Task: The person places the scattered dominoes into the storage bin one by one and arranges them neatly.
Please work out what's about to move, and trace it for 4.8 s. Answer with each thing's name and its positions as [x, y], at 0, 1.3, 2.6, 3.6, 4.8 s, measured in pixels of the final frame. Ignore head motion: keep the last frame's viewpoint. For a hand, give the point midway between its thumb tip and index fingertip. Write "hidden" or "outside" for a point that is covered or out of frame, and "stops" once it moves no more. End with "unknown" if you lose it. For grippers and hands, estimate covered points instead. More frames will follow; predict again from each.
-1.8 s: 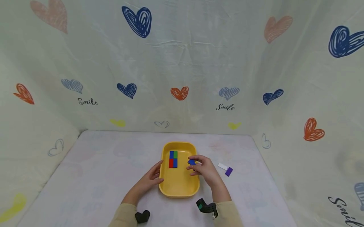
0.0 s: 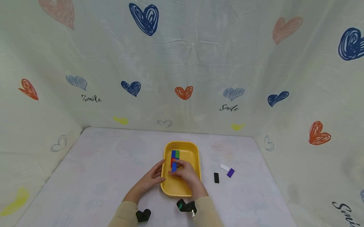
right hand: [170, 168] [168, 175] [169, 177] [169, 176] [171, 172]

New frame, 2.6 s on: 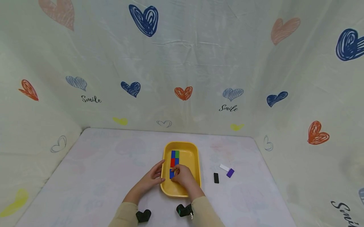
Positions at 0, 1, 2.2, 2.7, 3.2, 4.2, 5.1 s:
right hand: [169, 177] [169, 176] [170, 172] [182, 166] [202, 172] [215, 180] [214, 180]

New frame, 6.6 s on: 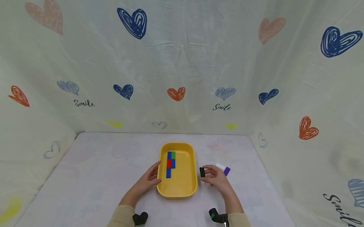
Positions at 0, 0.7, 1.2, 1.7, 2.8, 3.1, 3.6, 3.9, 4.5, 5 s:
black domino: [202, 172] [188, 169] [178, 168] [173, 168] [173, 172] stops
right hand: [201, 174] [186, 171] [176, 170] [171, 171] [171, 175] [170, 175] [171, 175] [171, 176] [171, 175] [184, 164]

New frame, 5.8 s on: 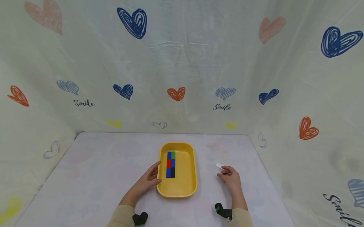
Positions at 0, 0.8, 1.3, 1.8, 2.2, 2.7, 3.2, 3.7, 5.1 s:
purple domino: [226, 171] [226, 170] [226, 171] [226, 171] [219, 170] [202, 170] [184, 171] [173, 173] [167, 181]
right hand: [219, 173] [227, 173] [227, 173] [226, 173] [218, 173] [201, 171] [182, 174] [172, 175] [165, 184]

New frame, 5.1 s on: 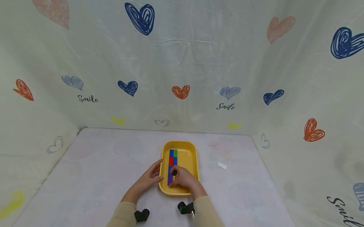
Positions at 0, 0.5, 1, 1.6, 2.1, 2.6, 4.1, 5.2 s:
right hand: [167, 182] [167, 184] [166, 185] [167, 185] [166, 185] [166, 185] [218, 170] [222, 170]

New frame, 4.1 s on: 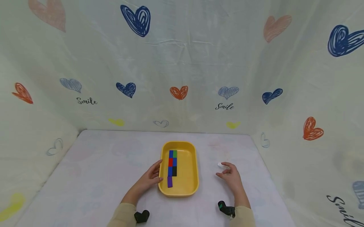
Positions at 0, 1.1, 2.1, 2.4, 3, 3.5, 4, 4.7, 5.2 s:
white domino: [221, 165] [221, 167] [220, 173] [217, 172] [198, 172] [187, 174] [181, 174] [173, 176] [173, 178]
right hand: [218, 170] [221, 170] [218, 176] [215, 175] [197, 173] [185, 175] [178, 177] [171, 179] [172, 181]

